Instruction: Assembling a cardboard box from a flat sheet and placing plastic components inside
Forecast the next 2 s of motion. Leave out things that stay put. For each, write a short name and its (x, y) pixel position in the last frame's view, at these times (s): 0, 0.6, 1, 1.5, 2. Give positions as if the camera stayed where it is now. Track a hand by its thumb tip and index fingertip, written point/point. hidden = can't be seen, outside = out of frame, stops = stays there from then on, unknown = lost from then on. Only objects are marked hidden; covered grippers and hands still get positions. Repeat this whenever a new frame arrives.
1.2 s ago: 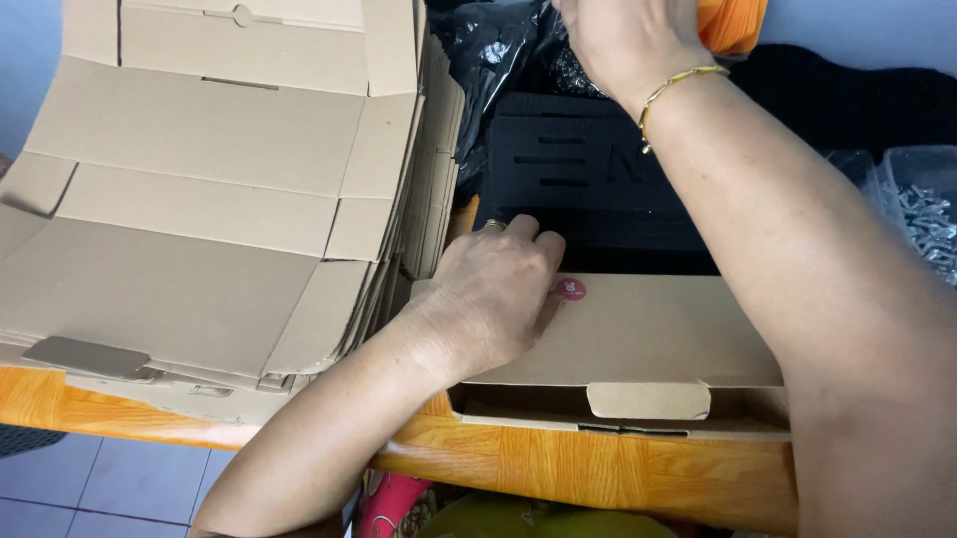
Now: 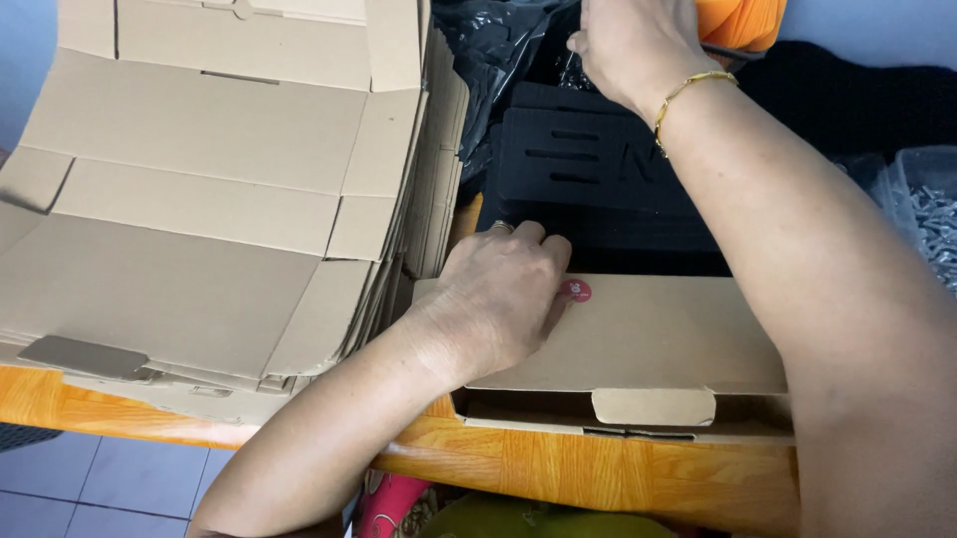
right hand: (571, 43)/(583, 55) (615, 54)/(617, 56) (532, 44)/(547, 39) (501, 9)/(503, 25) (522, 1)/(525, 30)

